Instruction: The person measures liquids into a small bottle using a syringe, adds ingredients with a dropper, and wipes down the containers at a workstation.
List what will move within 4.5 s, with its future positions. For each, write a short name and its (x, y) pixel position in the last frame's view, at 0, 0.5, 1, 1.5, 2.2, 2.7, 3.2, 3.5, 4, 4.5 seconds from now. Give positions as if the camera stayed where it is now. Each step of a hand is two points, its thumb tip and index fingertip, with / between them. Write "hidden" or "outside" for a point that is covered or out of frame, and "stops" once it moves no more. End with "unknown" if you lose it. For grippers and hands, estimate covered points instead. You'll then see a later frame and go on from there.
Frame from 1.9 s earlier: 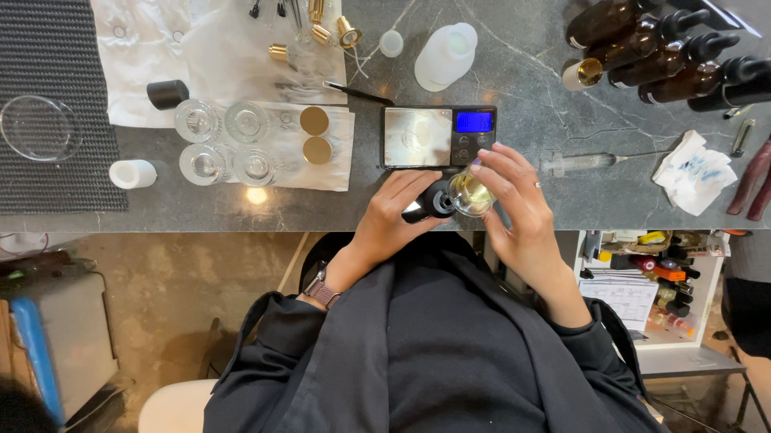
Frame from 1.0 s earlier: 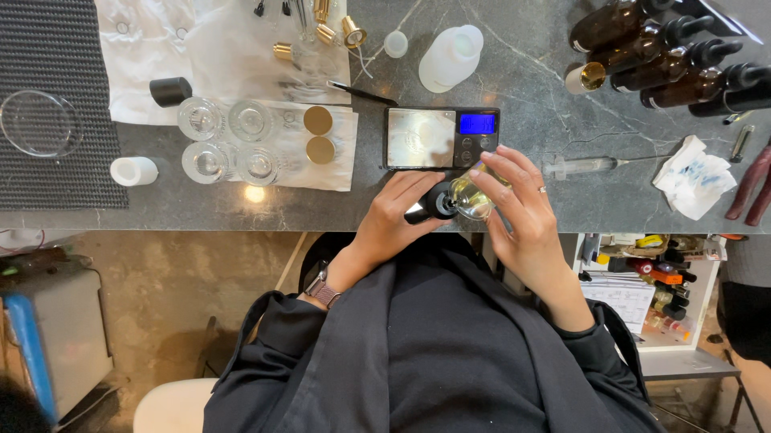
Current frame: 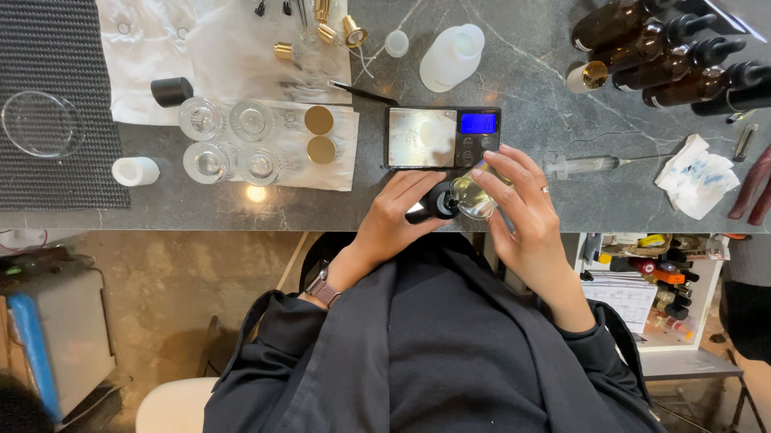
small clear glass beaker: (477, 192) (490, 187) (505, 188) (481, 189) (480, 195) stops
left hand: (450, 217)/(443, 174) (436, 238)/(402, 171) (451, 224)/(431, 181) (444, 214)/(430, 179) (440, 216)/(430, 183) stops
right hand: (488, 194)/(474, 171) (476, 207)/(495, 158) (488, 204)/(514, 162) (472, 201)/(487, 165) (483, 201)/(478, 176) (488, 202)/(474, 178) (491, 204)/(473, 178) stops

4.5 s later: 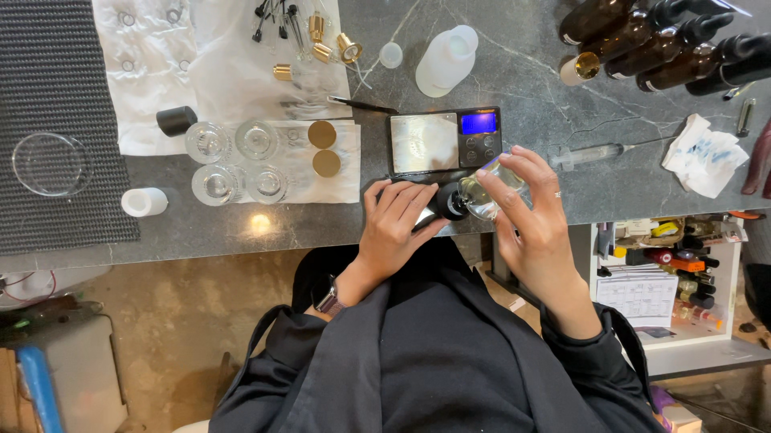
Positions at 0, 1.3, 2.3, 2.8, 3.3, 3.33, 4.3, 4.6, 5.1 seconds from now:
small clear glass beaker: (488, 190) (488, 189) (489, 190) (490, 190) (485, 190) (485, 190) (510, 35) stops
blue-stained white tissue: (705, 156) (705, 156) (705, 156) (705, 156) (705, 156) (705, 156) (705, 156) (701, 141) (481, 184)
left hand: (447, 216)/(435, 185) (447, 216)/(435, 185) (446, 215)/(435, 186) (446, 215)/(436, 186) (447, 215)/(437, 184) (447, 215)/(436, 184) (460, 221)/(444, 186) (458, 214)/(446, 180) (465, 212)/(447, 178)
right hand: (504, 199)/(478, 174) (495, 195)/(471, 176) (494, 195)/(466, 182) (494, 197)/(463, 186) (496, 202)/(458, 191) (496, 201)/(458, 190) (542, 93)/(596, 42) (690, 163)/(695, 134) (491, 196)/(484, 181)

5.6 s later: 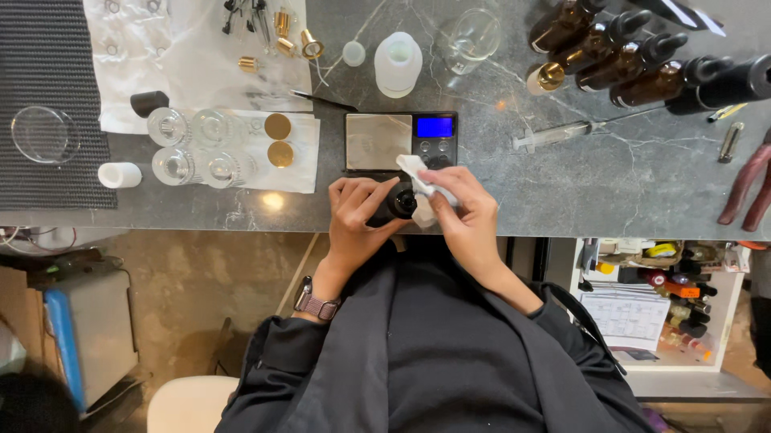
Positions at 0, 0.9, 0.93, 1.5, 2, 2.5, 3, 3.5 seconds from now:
blue-stained white tissue: (420, 183) (384, 202) (386, 200) (412, 204) (277, 234) (18, 325) outside outside
left hand: (412, 213)/(395, 182) (410, 212)/(388, 191) (410, 212)/(388, 190) (411, 205)/(391, 177) (249, 293)/(202, 263) (30, 378)/outside outside outside
right hand: (429, 195)/(418, 180) (408, 184)/(396, 210) (411, 182)/(398, 208) (434, 214)/(411, 210) (287, 261)/(277, 225) (29, 328)/(23, 315) outside outside

